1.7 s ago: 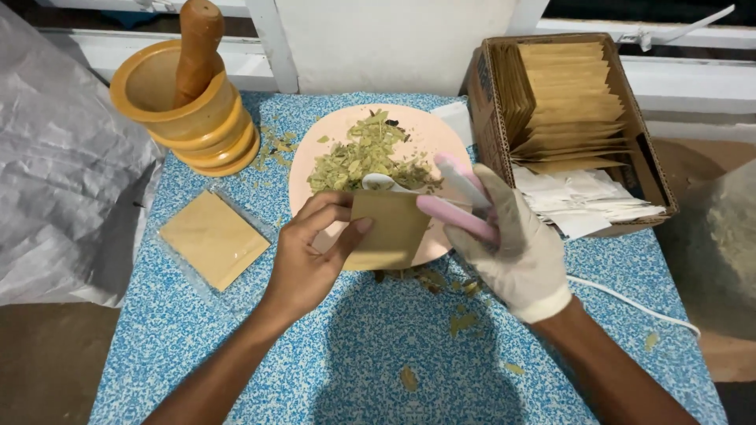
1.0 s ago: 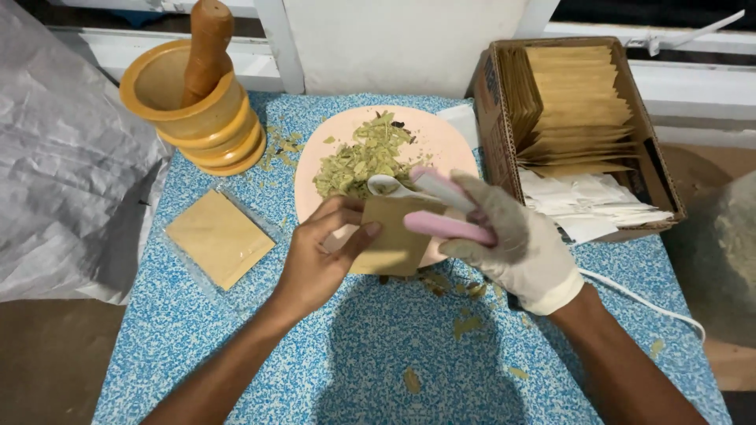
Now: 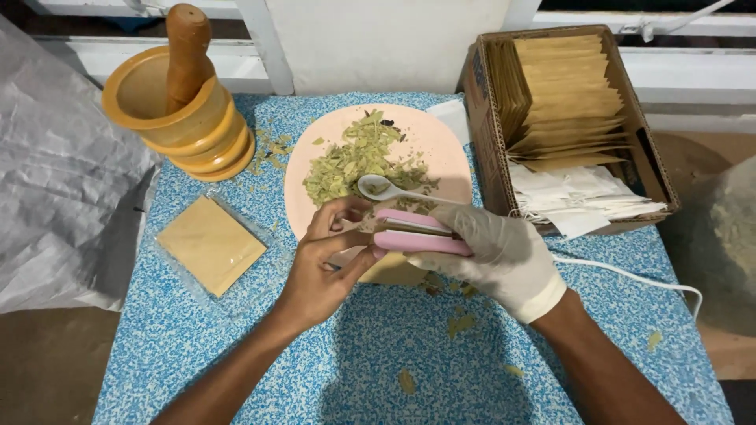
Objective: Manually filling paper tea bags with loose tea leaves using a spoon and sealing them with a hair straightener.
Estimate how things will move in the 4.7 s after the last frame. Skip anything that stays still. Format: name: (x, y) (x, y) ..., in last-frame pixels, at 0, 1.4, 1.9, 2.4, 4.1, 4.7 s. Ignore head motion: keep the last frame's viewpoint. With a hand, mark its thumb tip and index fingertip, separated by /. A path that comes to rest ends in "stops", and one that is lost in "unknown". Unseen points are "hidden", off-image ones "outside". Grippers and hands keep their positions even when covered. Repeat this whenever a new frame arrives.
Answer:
right hand: (430, 265)/(406, 211) (422, 267)/(436, 224) (419, 263)/(429, 229) (423, 264)/(419, 221) (417, 258)/(435, 242) (423, 252)/(441, 237)

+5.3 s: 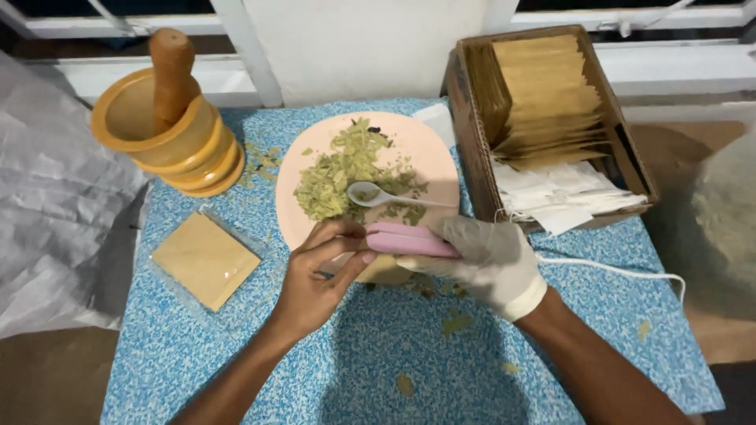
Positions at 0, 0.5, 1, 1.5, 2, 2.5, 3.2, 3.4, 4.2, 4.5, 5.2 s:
pink hair straightener: (430, 242) (432, 241) (446, 235) (439, 239) stops
brown paper pouch: (385, 262) (386, 262) (400, 254) (392, 256) stops
left hand: (375, 252)/(375, 245) (374, 253)/(376, 250) (392, 243)/(385, 242) (380, 248)/(375, 246) (378, 250)/(376, 246) (383, 249)/(376, 246) stops
right hand: (415, 254)/(432, 235) (409, 256)/(425, 231) (422, 250)/(435, 223) (413, 255)/(424, 228) (415, 255)/(434, 232) (406, 261)/(421, 231) (396, 259)/(409, 235) (393, 258)/(406, 233) (402, 264)/(415, 238) (406, 261)/(422, 234) (393, 260)/(413, 234)

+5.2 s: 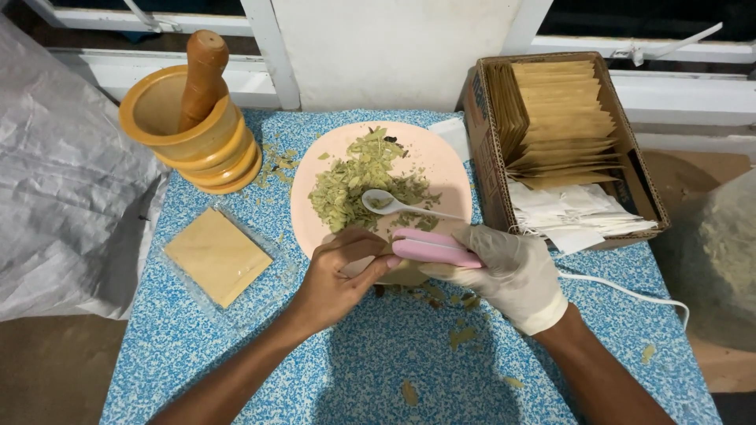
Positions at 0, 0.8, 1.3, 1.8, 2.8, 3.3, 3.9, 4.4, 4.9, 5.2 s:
pink hair straightener: (454, 251) (454, 251) (454, 252) (456, 253) (450, 258) (468, 248) (583, 324) (628, 321) (664, 309) (664, 309)
brown paper pouch: (408, 269) (407, 268) (407, 268) (409, 270) (404, 275) (393, 266) (396, 257) (396, 263) (437, 227) (465, 213)
left hand: (397, 258)/(391, 258) (397, 259)/(392, 256) (396, 261)/(389, 258) (398, 262)/(388, 261) (396, 264)/(390, 261) (387, 253)/(382, 249) (386, 250)/(389, 231) (389, 256)/(390, 237) (439, 249)/(450, 227) (449, 218)/(447, 199)
right hand: (408, 268)/(429, 245) (408, 270)/(428, 246) (411, 268)/(430, 249) (415, 268)/(433, 250) (437, 274)/(451, 255) (421, 252)/(420, 218) (549, 348)/(561, 283) (581, 332)/(628, 267) (451, 246)/(433, 242) (489, 222)/(479, 193)

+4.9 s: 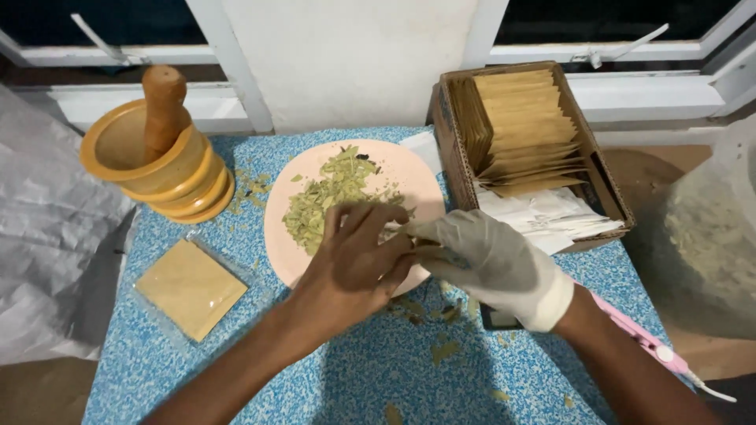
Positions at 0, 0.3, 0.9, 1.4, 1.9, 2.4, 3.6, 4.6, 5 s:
brown paper pouch: (408, 241) (432, 226) (498, 130) (533, 120) (564, 112) (581, 132) (565, 158) (528, 154) (518, 155)
left hand: (411, 263)/(418, 240) (416, 232)/(413, 213) (462, 130)/(463, 129) (518, 157)/(523, 151) (486, 163)/(471, 150) (505, 165)/(498, 147) (503, 172)/(493, 166) (507, 178)/(494, 159) (507, 178)/(495, 161)
right hand: (424, 259)/(405, 256) (457, 232)/(444, 204) (530, 143)/(540, 156) (529, 116)/(545, 161) (576, 111)/(582, 134) (620, 122)/(603, 128) (613, 147)/(597, 149) (570, 127)/(551, 156) (548, 159)/(541, 144)

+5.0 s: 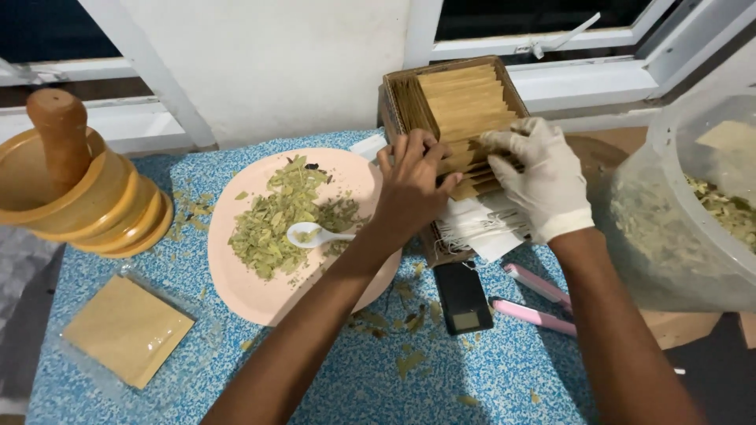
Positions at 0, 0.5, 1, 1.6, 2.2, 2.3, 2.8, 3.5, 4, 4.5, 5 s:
white paper tea bag: hidden hidden hidden hidden hidden hidden (492, 206) (530, 155) (377, 242) (354, 274) (345, 290)
left hand: (458, 177)/(444, 160) (456, 178)/(442, 165) (466, 178)/(464, 158) (459, 191)/(470, 156) (459, 204)/(467, 162) (454, 212)/(456, 187) (461, 187)/(462, 180) (462, 169)/(463, 154) (382, 236)/(370, 217) (339, 271)/(336, 269) (331, 279)/(333, 274)
right hand: (495, 155)/(487, 140) (500, 156)/(490, 150) (476, 180)/(487, 136) (481, 185)/(485, 146) (510, 166)/(507, 150) (514, 175)/(508, 160) (509, 217)/(497, 203) (564, 150)/(561, 144) (393, 227)/(378, 212) (364, 263)/(362, 251) (355, 272)/(359, 266)

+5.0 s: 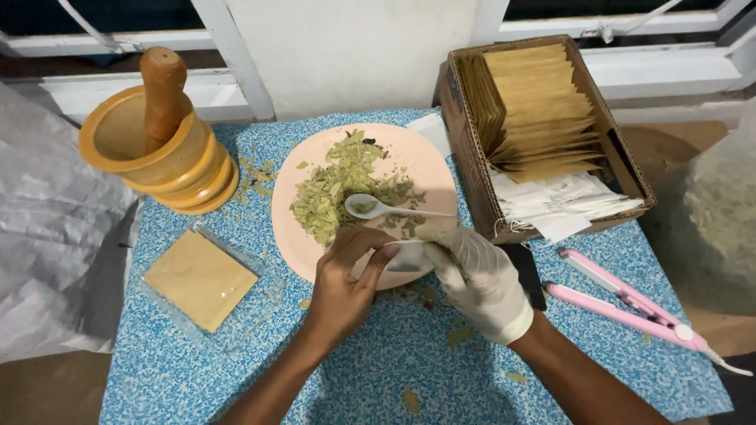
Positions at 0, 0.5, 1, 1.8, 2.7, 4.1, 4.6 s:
white paper tea bag: (408, 256) (402, 259) (403, 261) (403, 263) (415, 230) (417, 253) (418, 254)
left hand: (393, 245)/(395, 241) (394, 245)/(397, 245) (396, 247)/(395, 244) (388, 250)/(393, 246) (392, 247)/(387, 248) (401, 260)/(392, 246) (401, 258)/(391, 257)
right hand: (420, 239)/(424, 233) (410, 251)/(413, 251) (416, 250)/(418, 241) (401, 285)/(391, 271) (400, 257)/(391, 242) (397, 285)/(389, 255) (397, 281)/(388, 251)

